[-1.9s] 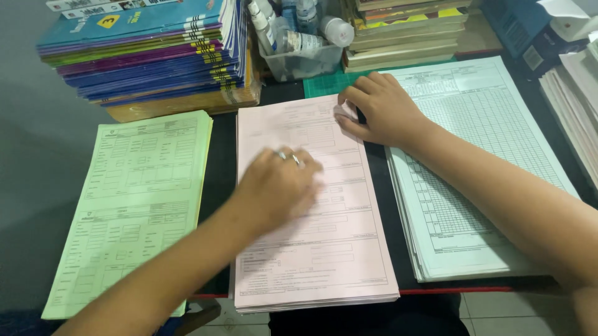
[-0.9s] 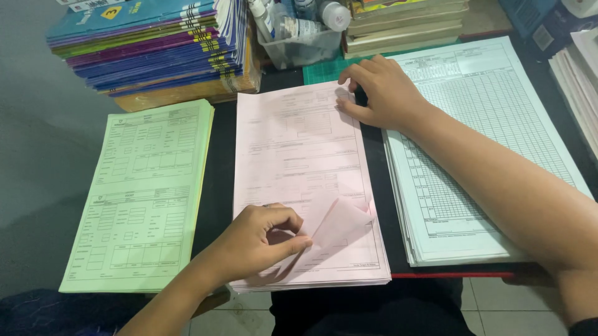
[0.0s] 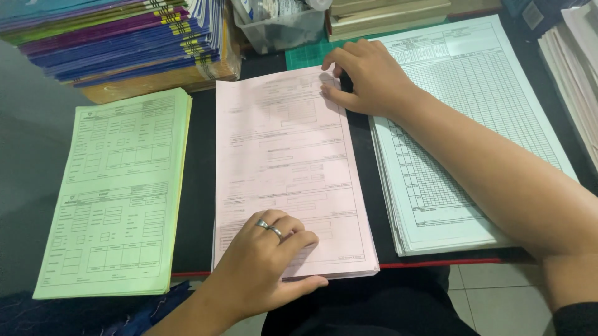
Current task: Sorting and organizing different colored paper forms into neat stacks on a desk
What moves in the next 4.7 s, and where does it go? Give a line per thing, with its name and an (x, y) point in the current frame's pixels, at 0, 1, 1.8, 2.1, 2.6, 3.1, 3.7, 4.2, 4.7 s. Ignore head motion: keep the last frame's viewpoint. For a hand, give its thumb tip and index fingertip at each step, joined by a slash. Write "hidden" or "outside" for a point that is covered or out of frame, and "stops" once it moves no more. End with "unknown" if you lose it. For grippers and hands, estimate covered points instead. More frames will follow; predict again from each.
bunch of pink paper forms: (288, 166) (282, 164) (281, 173) (280, 172) (280, 175) (282, 174) (288, 170) stops
left hand: (325, 283)/(312, 241) (321, 230)/(331, 210) (320, 260)/(324, 236) (316, 252)/(327, 240) (313, 243)/(322, 229) (339, 315)/(315, 207) (317, 299)/(306, 193) (208, 137)/(195, 130) (226, 139)/(207, 146)
right hand: (323, 88)/(325, 72) (332, 66)/(330, 64) (325, 77)/(325, 71) (324, 78)/(325, 70) (323, 78)/(325, 70) (329, 73)/(331, 74) (328, 79)/(332, 78) (327, 83)/(331, 79) (329, 87)/(329, 83)

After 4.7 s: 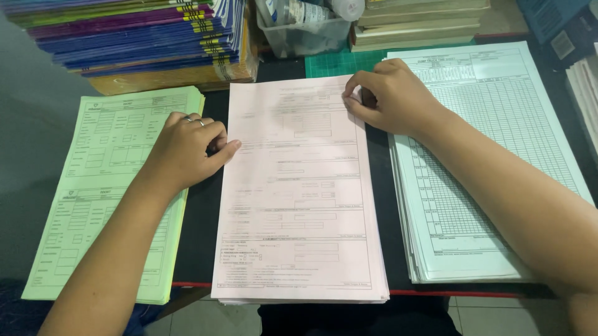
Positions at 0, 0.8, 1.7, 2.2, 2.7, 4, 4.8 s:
left hand: (237, 145)/(216, 151) (240, 147)/(214, 155) (254, 159)/(238, 119) (251, 155)/(240, 123) (255, 158)/(241, 113) (261, 174)/(247, 117) (262, 179)/(249, 118)
right hand: (348, 102)/(348, 97) (347, 103)/(347, 97) (346, 102)/(349, 98) (342, 99)/(350, 93) (343, 98)/(348, 96) (337, 111)/(351, 89) (337, 108)/(350, 89)

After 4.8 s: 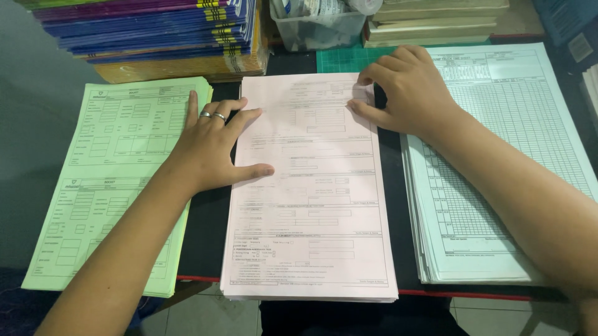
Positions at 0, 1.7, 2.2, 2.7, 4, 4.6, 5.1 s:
white printed form: hidden hidden hidden (523, 145) (506, 158) (493, 163) (493, 165)
left hand: (271, 174)/(260, 112) (402, 173)/(438, 140) (386, 168)/(426, 135) (435, 154)/(490, 113) (386, 102)/(433, 34) (390, 88)/(463, 31) (390, 103)/(460, 32)

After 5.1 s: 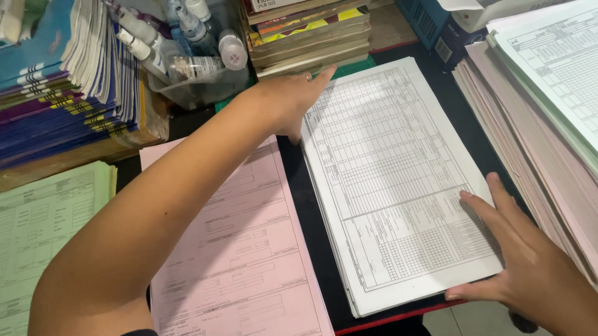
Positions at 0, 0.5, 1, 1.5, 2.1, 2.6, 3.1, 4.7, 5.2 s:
white printed form: (397, 179) (390, 180) (378, 207) stops
light blue grid form: (559, 71) (559, 71) (559, 71) (559, 71) (559, 71) (559, 71) (559, 71) (567, 45) (483, 189)
left hand: (289, 144)/(333, 65) (293, 149)/(333, 75) (262, 192)/(284, 128) (301, 209)/(269, 104) (312, 196)/(289, 101) (316, 195)/(290, 101) (317, 171)/(312, 96) (588, 121)/(584, 136) (408, 161)/(403, 151)
right hand: (451, 305)/(465, 196) (451, 297)/(475, 187) (459, 302)/(474, 192) (461, 263)/(492, 199) (461, 249)/(490, 195) (467, 248)/(492, 202) (479, 258)/(487, 232) (471, 251)/(494, 223) unknown

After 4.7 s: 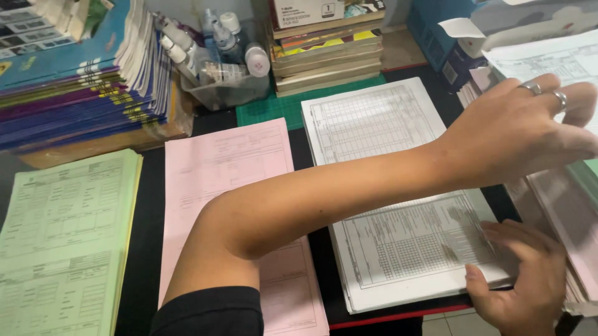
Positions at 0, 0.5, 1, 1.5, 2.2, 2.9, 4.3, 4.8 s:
light blue grid form: (556, 67) (482, 175) (428, 184) (412, 177) (401, 181) (397, 185) (346, 184) (346, 184)
left hand: (581, 138)/(578, 152) (412, 162)/(409, 154) (356, 180)/(355, 173) (324, 160)/(335, 154) (300, 137)/(332, 88) (305, 149)/(357, 85) (285, 153)/(295, 90) (175, 204)/(166, 161)

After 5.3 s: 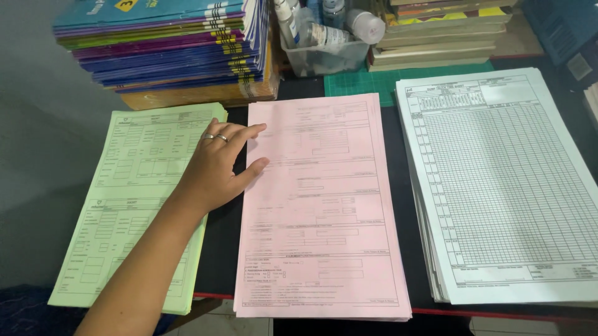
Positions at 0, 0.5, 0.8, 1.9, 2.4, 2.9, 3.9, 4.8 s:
left hand: (265, 160)/(264, 127) (260, 161)/(260, 134) (250, 152)/(248, 127) (274, 178)/(272, 143) (280, 197)/(271, 142) (278, 193)/(270, 143) stops
right hand: (565, 236)/(543, 224) (407, 183)/(403, 182) (378, 200)/(382, 201) (378, 191)/(381, 163) stops

